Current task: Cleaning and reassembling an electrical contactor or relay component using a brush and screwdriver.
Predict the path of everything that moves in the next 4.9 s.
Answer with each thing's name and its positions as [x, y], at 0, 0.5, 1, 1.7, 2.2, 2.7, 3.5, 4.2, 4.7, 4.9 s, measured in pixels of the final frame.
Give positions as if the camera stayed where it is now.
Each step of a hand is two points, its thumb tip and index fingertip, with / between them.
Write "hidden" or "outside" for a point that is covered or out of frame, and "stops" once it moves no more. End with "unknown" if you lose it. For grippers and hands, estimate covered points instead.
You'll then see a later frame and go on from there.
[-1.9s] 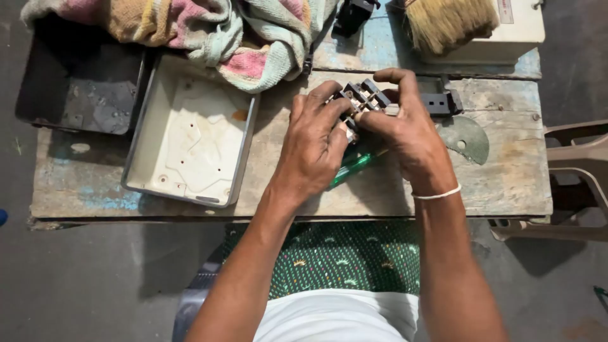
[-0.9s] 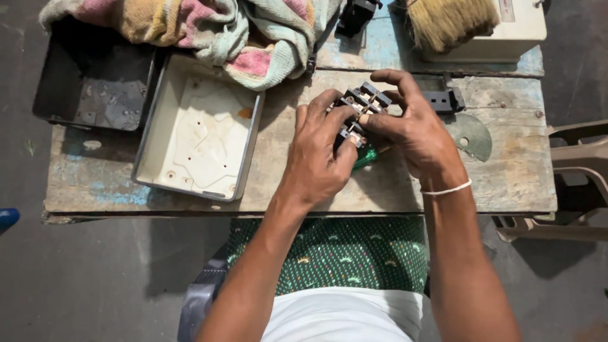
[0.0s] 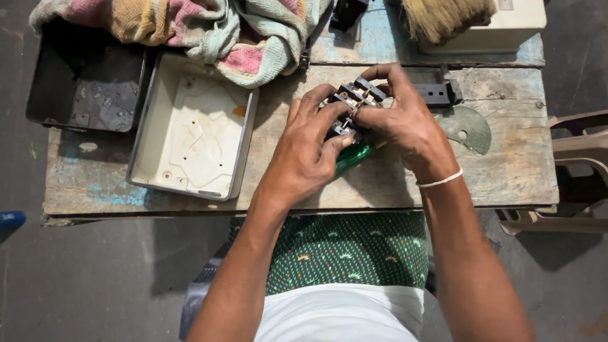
left hand: [346, 141]/[347, 107] [345, 139]/[346, 105] [345, 139]/[348, 105] [344, 139]/[349, 108] [345, 140]/[349, 107] [346, 140]/[351, 111] [346, 137]/[351, 109] [367, 144]/[355, 96] [369, 146]/[356, 100] [369, 146]/[358, 105]
right hand: [357, 114]/[364, 78] [362, 114]/[365, 77] [361, 115]/[368, 78] [361, 114]/[367, 90] [364, 112]/[365, 90] [366, 115]/[365, 89] [367, 113]/[368, 87] [374, 111]/[376, 81] [369, 105]/[375, 83] [369, 105]/[373, 83]

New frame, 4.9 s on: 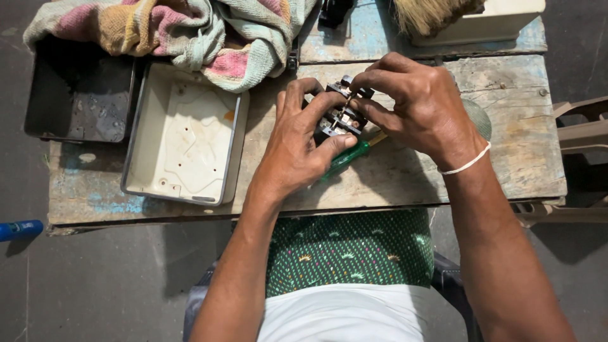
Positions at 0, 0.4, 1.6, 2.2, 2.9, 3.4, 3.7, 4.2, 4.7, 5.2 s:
black contactor block with metal terminals: [343, 110] [342, 111] [342, 110] [345, 106] [339, 110] [340, 103] [339, 102] [330, 104] stops
left hand: [356, 146]/[344, 104] [356, 147]/[342, 101] [368, 145]/[345, 90] [370, 145]/[343, 80] [349, 150]/[329, 82] [357, 140]/[318, 81] [345, 141]/[328, 116] [336, 147]/[330, 119] [334, 153]/[326, 118] [332, 151]/[325, 119]
right hand: [354, 104]/[357, 81] [352, 106]/[356, 80] [356, 92]/[358, 75] [381, 75]/[375, 68] [393, 113]/[395, 102] [387, 110]/[395, 106] [379, 105]/[380, 103] [346, 115]/[355, 107] [342, 120]/[345, 110] [342, 124]/[344, 113]

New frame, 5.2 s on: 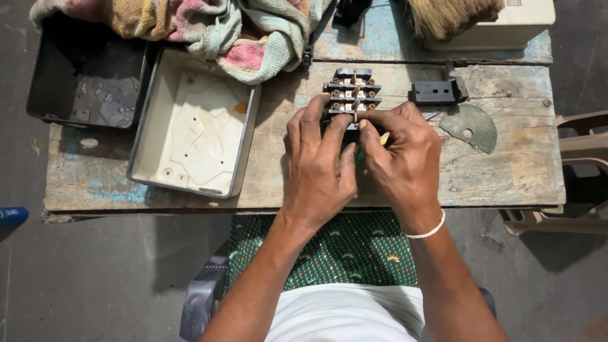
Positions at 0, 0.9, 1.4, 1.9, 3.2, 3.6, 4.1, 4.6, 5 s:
black contactor block with metal terminals: [352, 102] [355, 101] [355, 100] [358, 99] [364, 92] stops
small metal spring: hidden hidden hidden hidden hidden [444, 125] [433, 129] [427, 131] [421, 129]
left hand: [350, 148]/[346, 115] [348, 149]/[352, 114] [349, 150]/[352, 114] [347, 143]/[348, 111] [435, 139]/[443, 127] [439, 137]/[449, 120] [437, 135]/[448, 117] [429, 139]/[439, 115] [410, 131]/[422, 119]
right hand: [363, 121]/[365, 110] [363, 125]/[367, 112] [364, 126]/[367, 110] [398, 111]/[391, 97] [570, 100]/[473, 75] [471, 125]/[432, 120] [444, 128]/[432, 122] [440, 130]/[424, 122] [441, 129]/[429, 128]

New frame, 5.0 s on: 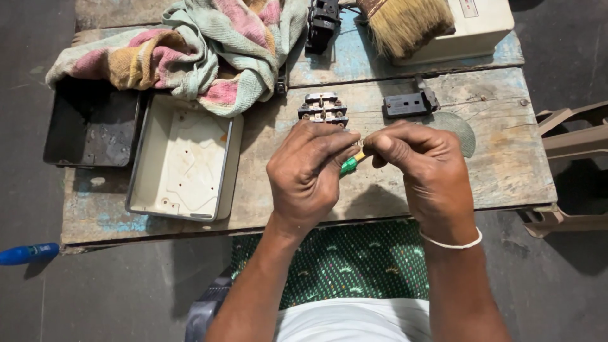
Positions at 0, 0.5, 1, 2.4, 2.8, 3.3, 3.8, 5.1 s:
black contactor block with metal terminals: [323, 114] [323, 114] [323, 114] [323, 114] [323, 114] [311, 125] [312, 124] [317, 122]
small metal spring: [361, 143] [361, 143] [356, 144] [346, 143] hidden hidden hidden hidden
left hand: [351, 146]/[354, 135] [347, 147]/[352, 137] [342, 149]/[349, 136] [343, 147]/[343, 138] [328, 152]/[325, 137] [308, 158]/[306, 140] [308, 158]/[307, 140] [311, 157]/[313, 139]
right hand: [379, 142]/[372, 141] [383, 141]/[376, 140] [372, 141]/[366, 142] [364, 143]/[356, 137] [352, 144]/[351, 135] [332, 139]/[335, 129] [327, 144]/[330, 130] [329, 138]/[338, 114]

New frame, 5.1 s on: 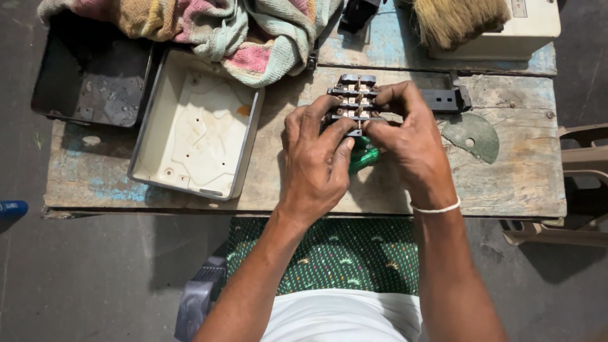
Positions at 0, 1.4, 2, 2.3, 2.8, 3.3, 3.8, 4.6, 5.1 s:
left hand: [348, 143]/[352, 124] [348, 145]/[354, 119] [346, 145]/[349, 119] [337, 146]/[338, 114] [329, 148]/[339, 113] [335, 144]/[349, 107] [337, 145]/[336, 86] [340, 150]/[338, 88] [347, 153]/[334, 86]
right hand: [368, 126]/[380, 101] [361, 123]/[378, 81] [367, 118]/[383, 105] [355, 121]/[375, 123] [359, 116]/[379, 115] [358, 117]/[382, 118] [358, 99]/[382, 99] [365, 89]/[385, 97] [365, 80]/[383, 86]

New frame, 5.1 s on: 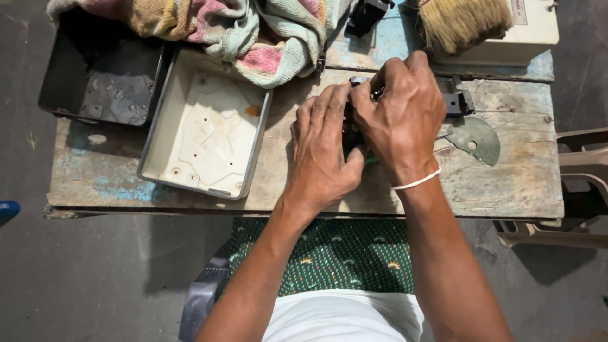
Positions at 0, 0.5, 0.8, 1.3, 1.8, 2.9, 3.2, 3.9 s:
black contactor block with metal terminals: [355, 109] [336, 113] [341, 115] [368, 96] [357, 95] [370, 93] [377, 99] [377, 100]
left hand: [352, 150]/[341, 83] [323, 137]/[309, 73] [325, 139]/[310, 72] [375, 131]/[339, 64] [352, 108]/[351, 86] [361, 91]/[363, 83] [371, 97]/[375, 80] [370, 94]/[373, 81]
right hand: [369, 78]/[387, 84] [319, 86]/[351, 38] [332, 81]/[367, 28] [387, 98]/[394, 71] [386, 97]/[383, 70] [423, 86]/[414, 73] [395, 99]/[398, 77] [391, 98]/[393, 81]

